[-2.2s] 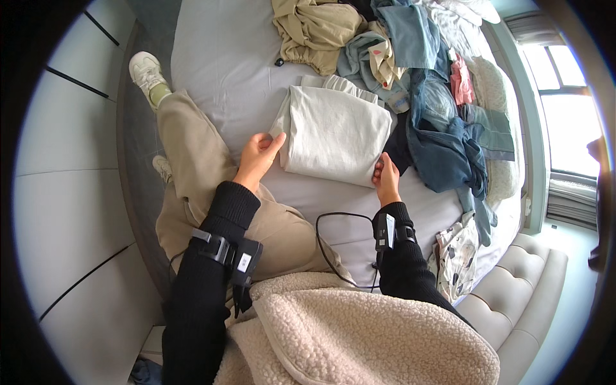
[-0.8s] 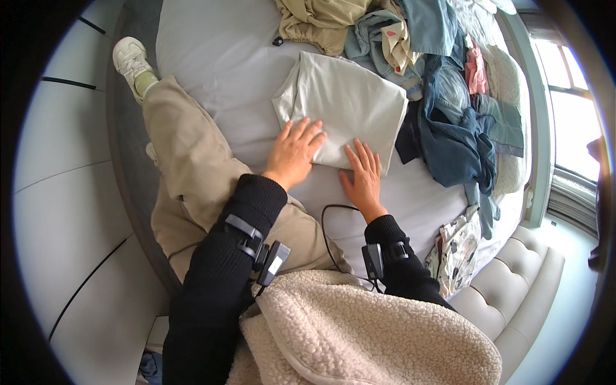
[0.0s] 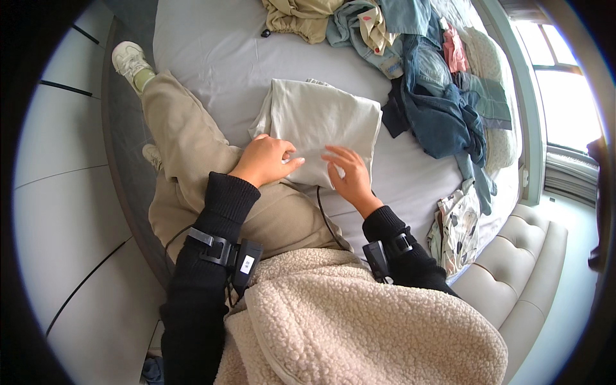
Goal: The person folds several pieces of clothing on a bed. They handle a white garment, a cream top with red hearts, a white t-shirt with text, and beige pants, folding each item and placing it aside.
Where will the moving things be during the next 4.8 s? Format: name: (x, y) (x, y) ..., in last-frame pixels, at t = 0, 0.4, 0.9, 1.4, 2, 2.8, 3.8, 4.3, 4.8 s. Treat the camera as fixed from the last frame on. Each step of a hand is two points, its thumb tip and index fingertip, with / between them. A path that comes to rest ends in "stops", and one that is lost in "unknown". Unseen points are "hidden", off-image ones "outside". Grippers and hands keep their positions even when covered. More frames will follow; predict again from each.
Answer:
folded white garment: (320, 130) (315, 126) (315, 126) (315, 126) (315, 126) (315, 126) (317, 121) (362, 121) (325, 127)
left hand: (299, 162)/(291, 153) (291, 152)/(290, 146) (345, 129)/(351, 109) (316, 108)/(323, 90) (337, 136)/(349, 116) (298, 165)/(307, 138) (287, 177)/(294, 140) (318, 158)/(312, 151) (272, 133)/(270, 128)
right hand: (329, 168)/(323, 156) (336, 123)/(339, 101) (328, 127)/(335, 106) (331, 131)/(333, 106) (325, 127)/(334, 104) (335, 123)/(339, 98) (362, 168)/(360, 152) (424, 131)/(420, 119) (351, 73)/(357, 60)

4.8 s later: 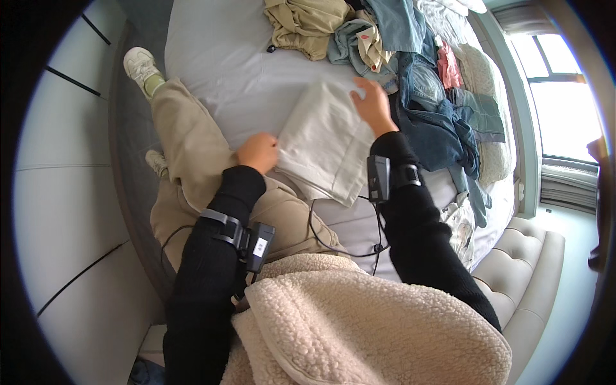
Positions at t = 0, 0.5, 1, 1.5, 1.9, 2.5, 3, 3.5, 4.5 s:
folded white garment: (325, 142) (331, 138) (325, 144) (472, 219) (450, 247) (458, 239) stops
cream top with red hearts: (372, 47) (372, 47) (372, 47) (372, 47) (372, 47) (372, 47) (373, 39) (368, 44) (291, 165)
left hand: (275, 148)/(273, 143) (300, 162)/(306, 139) (277, 148)/(271, 140) (421, 210)/(429, 192) (349, 189)/(351, 179) (266, 139)/(270, 137) (289, 134)/(295, 136) (285, 133)/(291, 137) (209, 169)/(215, 153)
right hand: (351, 92)/(356, 80) (367, 154)/(379, 149) (344, 157)/(346, 156) (474, 239)/(474, 234) (445, 269)/(450, 280) (365, 138)/(378, 121) (354, 61)/(354, 56) (363, 59)/(360, 68) (381, 129)/(365, 118)

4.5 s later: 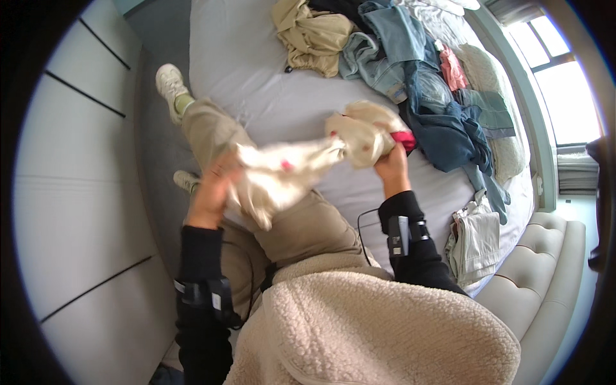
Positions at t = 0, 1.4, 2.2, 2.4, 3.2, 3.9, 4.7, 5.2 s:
cream top with red hearts: (313, 159) (258, 154) (265, 132) (257, 133) (415, 92) (434, 109) (382, 121) (364, 122)
left hand: (240, 168)/(245, 154) (165, 186)/(172, 182) (154, 138)/(154, 117) (153, 134)/(149, 121) outside outside unknown
right hand: (393, 130)/(377, 122) (305, 181)/(302, 163) (309, 148)/(308, 141) (345, 105)/(345, 102) (566, 101)/(561, 94) (585, 131)/(582, 122) unknown

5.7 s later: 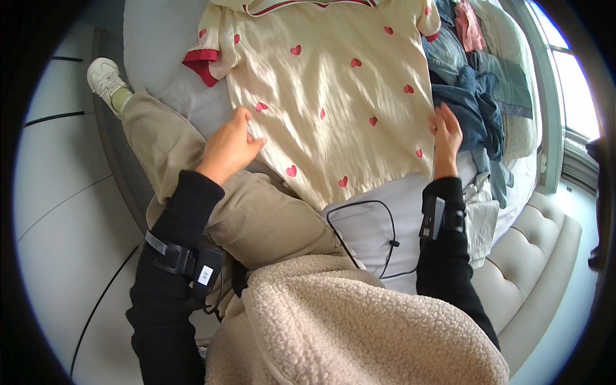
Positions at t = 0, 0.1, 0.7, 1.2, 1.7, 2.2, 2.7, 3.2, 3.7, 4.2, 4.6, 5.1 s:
cream top with red hearts: (332, 96) (332, 96) (328, 96) (330, 119) (332, 159) (325, 161) (313, 135) (316, 120) (324, 108) (329, 118) (341, 117) (339, 124)
left hand: (259, 140)/(245, 120) (255, 160)/(241, 144) (299, 179)/(286, 167) (227, 211)/(229, 205) (279, 291)/(283, 288) (272, 187)/(273, 185) (269, 72)/(263, 54) (270, 40)/(270, 34) (294, 65)/(273, 25) (295, 131)/(293, 84) (290, 134)/(289, 85) (288, 135)/(288, 87)
right hand: (437, 114)/(440, 104) (442, 145)/(444, 139) (426, 149)/(423, 152) (438, 157)/(440, 163) (425, 199)/(429, 202) (411, 117)/(414, 116) (373, 73)/(376, 61) (388, 63)/(395, 62) (427, 35)/(429, 27) (416, 73)/(415, 71) (467, 70)/(473, 70) (456, 84)/(462, 90)

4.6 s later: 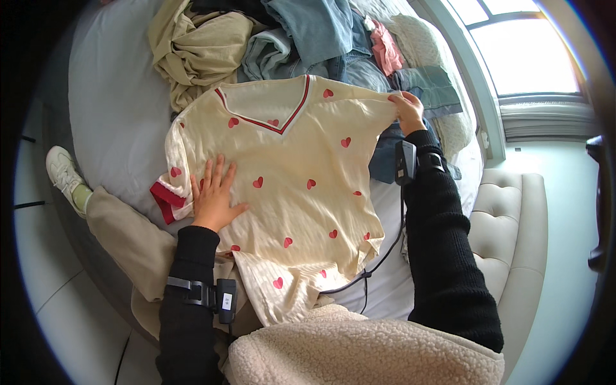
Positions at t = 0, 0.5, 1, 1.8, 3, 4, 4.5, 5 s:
right hand: (391, 96)/(396, 92) (383, 110)/(389, 113) (414, 110)/(414, 113) (408, 95)/(406, 97) (396, 90)/(398, 87) (349, 137)/(344, 126) (346, 109)/(348, 97) (308, 174)/(308, 149)

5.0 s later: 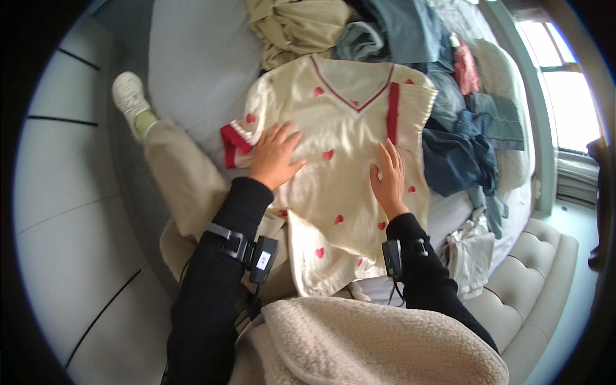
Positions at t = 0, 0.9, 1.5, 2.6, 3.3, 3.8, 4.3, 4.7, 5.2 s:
left hand: (300, 159)/(297, 131) (186, 117)/(189, 122) (244, 103)/(239, 106) (278, 96)/(287, 77) (368, 118)/(374, 100) (322, 131)/(330, 115) (218, 188)/(216, 179) (280, 245)/(289, 231) (294, 264)/(305, 262)
right hand: (374, 164)/(380, 140) (338, 175)/(345, 151) (335, 175)/(343, 151) (332, 178)/(339, 152) (328, 181)/(336, 155) (329, 181)/(337, 154) (338, 169)/(346, 146) (404, 200)/(402, 193) (424, 238)/(423, 236)

